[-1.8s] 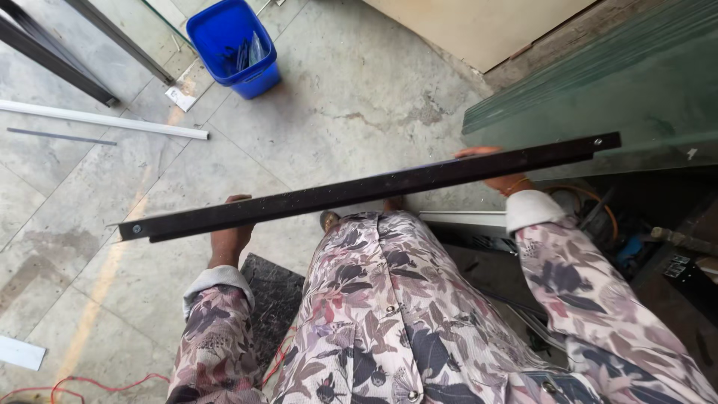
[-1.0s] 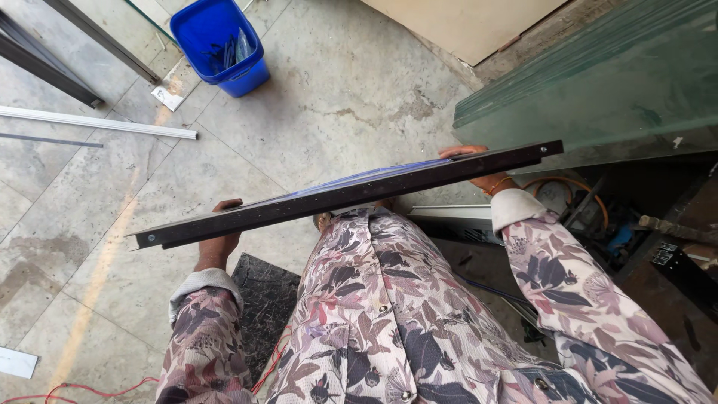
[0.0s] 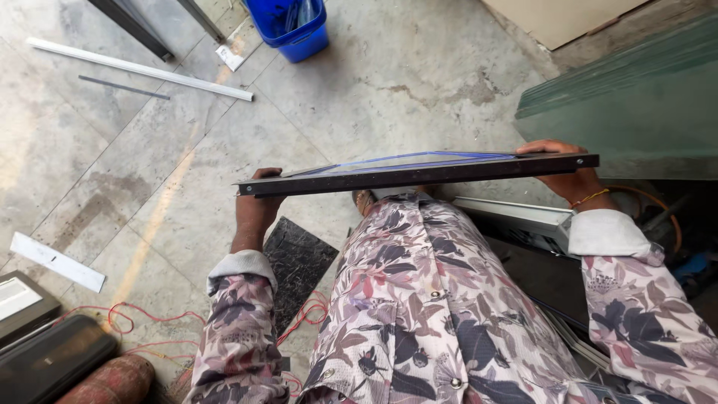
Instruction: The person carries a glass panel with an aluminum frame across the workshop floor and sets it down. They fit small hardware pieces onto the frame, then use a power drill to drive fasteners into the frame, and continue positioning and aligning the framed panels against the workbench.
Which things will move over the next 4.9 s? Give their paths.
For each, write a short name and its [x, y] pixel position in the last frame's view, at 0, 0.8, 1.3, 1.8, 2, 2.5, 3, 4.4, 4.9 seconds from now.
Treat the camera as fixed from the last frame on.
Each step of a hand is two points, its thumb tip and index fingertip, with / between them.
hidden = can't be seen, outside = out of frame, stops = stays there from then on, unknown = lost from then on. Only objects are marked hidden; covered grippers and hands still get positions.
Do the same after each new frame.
dark-framed glass panel: [417, 168] [399, 172] [396, 168] [388, 173] [380, 176] [364, 185] [363, 181] outside outside
left hand: [288, 189]/[278, 172] [200, 164]/[194, 153] [365, 173]/[360, 163] [348, 183]/[347, 172] [340, 189]/[339, 181] [312, 202]/[308, 190] [320, 173]/[327, 164] outside unknown
right hand: [523, 167]/[521, 154] [500, 173]/[501, 158] [491, 165]/[492, 152] [479, 179]/[478, 165] [473, 187]/[471, 172] [443, 189]/[445, 168] [378, 298]/[401, 292] [286, 395]/[292, 378] outside

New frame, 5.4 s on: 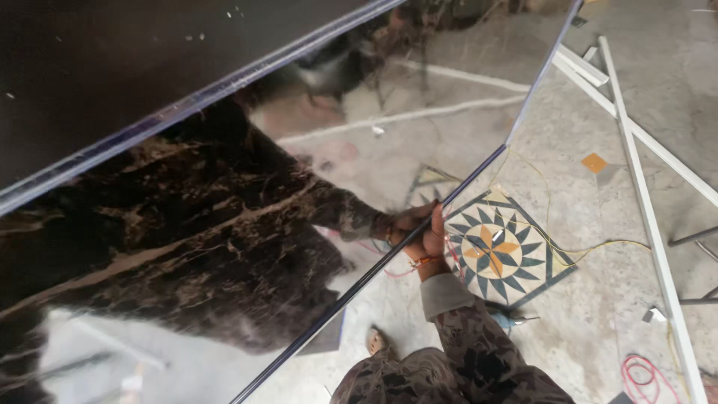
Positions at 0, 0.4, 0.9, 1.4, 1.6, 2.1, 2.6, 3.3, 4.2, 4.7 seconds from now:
dark-framed glass panel: [269, 168] [287, 146] [471, 83] [473, 63] [460, 66] [391, 62] [357, 85] [349, 104] [335, 92] [337, 92]
right hand: [442, 210]/[431, 213] [467, 161]/[442, 160] [620, 92]/[587, 100] [595, 47]/[591, 50] [575, 35]/[572, 38] [465, 28]/[467, 26] [396, 41]/[395, 38] [375, 62]/[363, 58] [364, 44]/[358, 45] [367, 46]/[361, 47]

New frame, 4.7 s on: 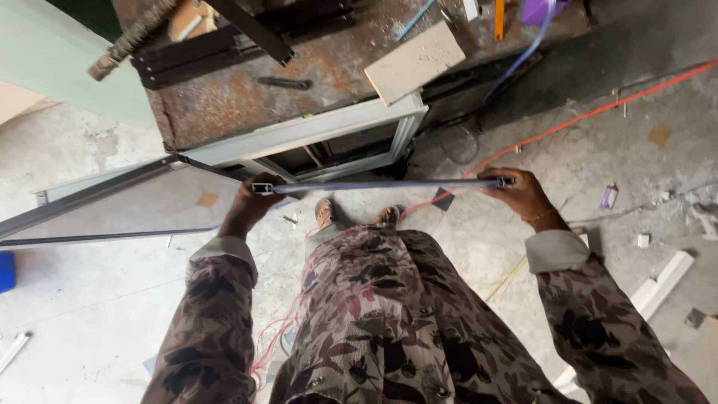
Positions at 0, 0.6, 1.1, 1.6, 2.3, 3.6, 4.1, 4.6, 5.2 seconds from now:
dark-framed glass panel: [381, 185] [364, 180] [318, 167] [321, 165] [313, 160] [345, 174] [332, 191] [326, 188] [346, 173]
black aluminum rail with metal latch: [247, 56] [247, 56] [247, 56] [247, 56] [258, 48] [303, 88] [411, 182] [416, 172] [400, 160]
black three-sided aluminum frame: [252, 28] [252, 28] outside outside outside stops
left hand: [285, 195]/[282, 185] [290, 209]/[286, 193] [284, 207]/[281, 192] [286, 203]/[281, 190] [285, 192]/[281, 180] [286, 207]/[283, 190] [279, 214]/[273, 185] [285, 201]/[262, 160] [252, 157]/[264, 152]
right hand: [483, 191]/[481, 178] [399, 99]/[401, 78] outside outside [256, 55]/[249, 42] [314, 82]/[314, 74] [427, 198]/[434, 180] [424, 189]/[428, 170] [426, 168]/[426, 146]

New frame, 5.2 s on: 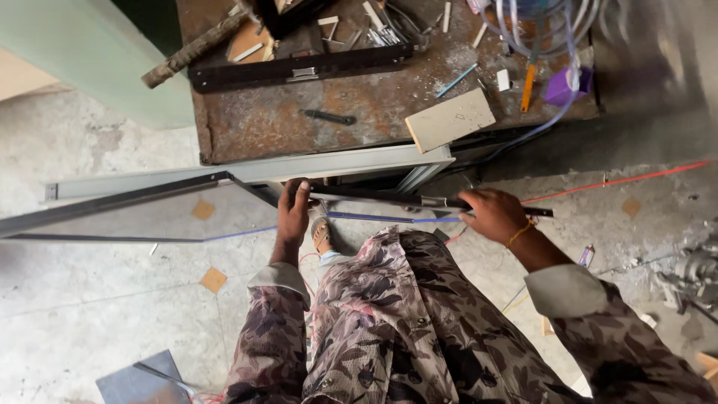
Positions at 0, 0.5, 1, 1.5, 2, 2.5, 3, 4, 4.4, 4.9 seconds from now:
dark-framed glass panel: [387, 211] [392, 188] [397, 184] [421, 185] [426, 182] [335, 171] [335, 171] hidden hidden hidden
black aluminum rail with metal latch: [424, 202] [417, 158] [400, 155] [384, 150] [392, 151] [395, 148] hidden hidden hidden hidden
left hand: [303, 184]/[311, 180] [305, 140]/[308, 141] [278, 157]/[271, 151] [312, 248]/[298, 248] [334, 272]/[326, 278] [371, 249]/[362, 244] [492, 248]/[482, 240] outside outside outside
right hand: [461, 217]/[463, 197] [461, 173]/[465, 155] [457, 171]/[459, 146] [471, 174]/[469, 141] [493, 183]/[521, 143] [498, 372]/[496, 376] [599, 389]/[594, 387] outside outside outside

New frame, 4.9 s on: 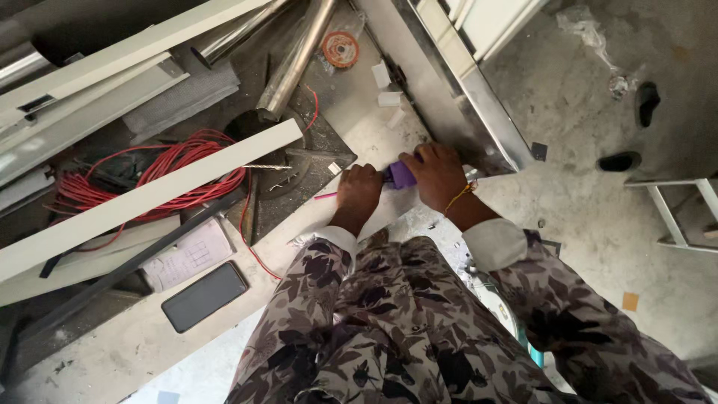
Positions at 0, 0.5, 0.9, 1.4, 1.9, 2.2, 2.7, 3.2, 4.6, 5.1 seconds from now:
small purple box: [404, 173] [422, 170] [403, 183] [381, 187] [394, 175] [407, 159] [407, 156] [407, 156] hidden hidden
bunch of dark screws: [381, 175] [366, 172] [373, 193] [373, 196] [370, 205] [339, 212] [308, 229] [301, 287] outside outside
left hand: [378, 182]/[376, 181] [364, 176]/[361, 172] [364, 173]/[382, 174] [362, 176]/[384, 178] [364, 189]/[376, 187] [335, 202]/[340, 193] [282, 214]/[310, 209] [273, 283]/[296, 260] outside outside
right hand: [420, 174]/[404, 155] [428, 191]/[437, 152] [418, 208]/[415, 165] [403, 210]/[386, 168] [415, 201]/[416, 161] [407, 181]/[429, 159] [363, 179]/[371, 177] [361, 255]/[354, 230] outside outside

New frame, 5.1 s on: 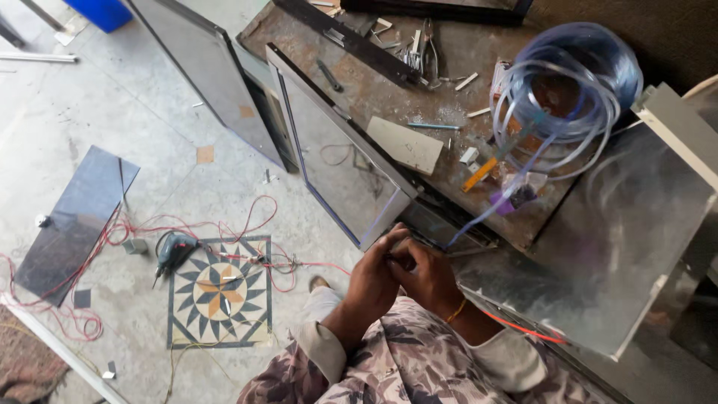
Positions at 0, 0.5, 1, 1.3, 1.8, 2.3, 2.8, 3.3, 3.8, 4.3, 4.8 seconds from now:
black aluminum rail with metal latch: [342, 118] [342, 118] [342, 118] [342, 118] [344, 127] [335, 122] [340, 124] [340, 127] [340, 129] [341, 131] [345, 135]
bunch of dark screws: [395, 245] [387, 105] [386, 114] [349, 68] [332, 63] stops
left hand: [383, 240]/[406, 233] [267, 135]/[286, 136] [241, 120]/[250, 115] [267, 86]/[275, 62] [272, 76]/[284, 73] [276, 72]/[292, 72] [273, 68]/[290, 69] [274, 72]/[291, 72] [274, 75]/[291, 74] [274, 81]/[287, 75] [273, 85]/[285, 76]
right hand: [388, 262]/[395, 256] [379, 112]/[388, 107] [384, 113]/[391, 107] [345, 68]/[351, 59] [273, 41]/[278, 39] [274, 51]/[279, 49] [286, 77]/[295, 62] [284, 80]/[293, 64] [285, 84]/[294, 69] [284, 88]/[293, 72] [288, 100]/[301, 82]

